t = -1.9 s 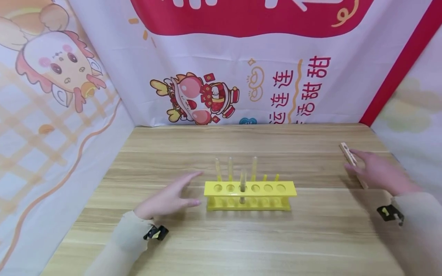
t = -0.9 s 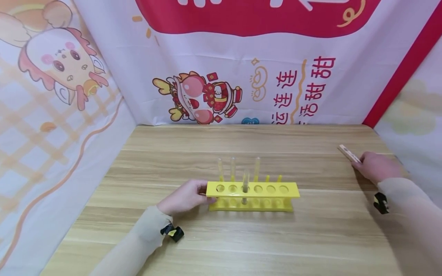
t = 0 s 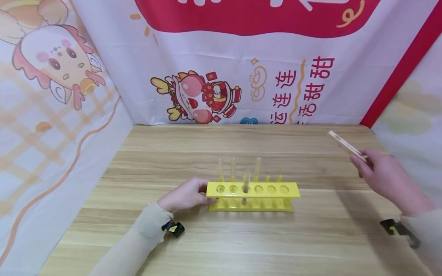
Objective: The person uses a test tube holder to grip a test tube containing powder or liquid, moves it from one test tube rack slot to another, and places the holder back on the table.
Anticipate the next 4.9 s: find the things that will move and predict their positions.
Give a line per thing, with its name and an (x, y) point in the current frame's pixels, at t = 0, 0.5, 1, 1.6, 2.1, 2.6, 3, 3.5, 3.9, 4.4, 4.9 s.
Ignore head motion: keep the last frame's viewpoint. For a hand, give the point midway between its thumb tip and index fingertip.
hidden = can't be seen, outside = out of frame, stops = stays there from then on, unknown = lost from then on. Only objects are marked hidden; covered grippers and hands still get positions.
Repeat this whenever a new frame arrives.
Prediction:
wooden test tube holder: (356, 153) (320, 171) (300, 178) (282, 174) (277, 173) (274, 172) (273, 174) (271, 178) stops
right hand: (348, 160) (317, 178) (296, 185) (278, 180) (274, 178) (270, 178) (269, 179) (268, 183) stops

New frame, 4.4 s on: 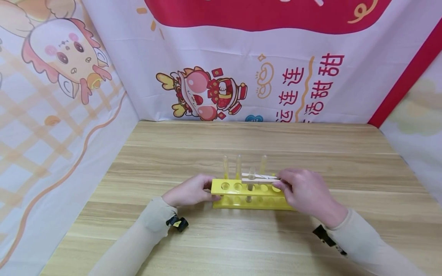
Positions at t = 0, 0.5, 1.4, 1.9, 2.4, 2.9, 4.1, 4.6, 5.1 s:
wooden test tube holder: (276, 179) (276, 178) (284, 165) (292, 157) (303, 151) (307, 153) (297, 165) (295, 169) (292, 174)
test tube with gray powder: (251, 186) (251, 184) (255, 173) (260, 164) (270, 157) (273, 158) (268, 171) (266, 176) (265, 181)
right hand: (272, 184) (271, 182) (280, 172) (287, 163) (300, 157) (302, 159) (291, 170) (289, 174) (287, 180)

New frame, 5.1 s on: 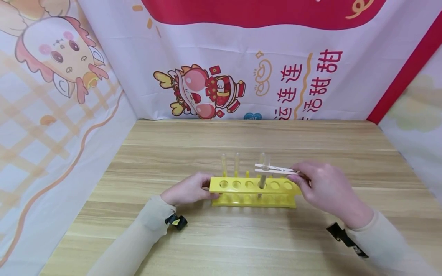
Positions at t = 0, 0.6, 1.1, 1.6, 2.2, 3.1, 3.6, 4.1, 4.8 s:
wooden test tube holder: (291, 172) (289, 177) (288, 178) (288, 178) (287, 178) (289, 177) (293, 172) (301, 163) (327, 145)
right hand: (285, 177) (283, 180) (282, 181) (283, 181) (282, 181) (284, 178) (289, 175) (297, 167) (321, 149)

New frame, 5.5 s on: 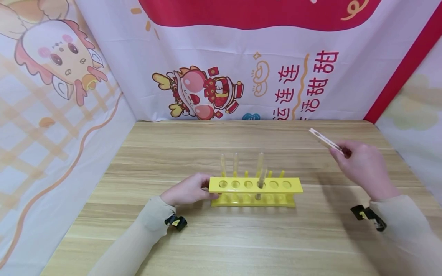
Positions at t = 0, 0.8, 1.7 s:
wooden test tube holder: (335, 146) (341, 154) (329, 160)
right hand: (328, 150) (333, 158) (323, 161)

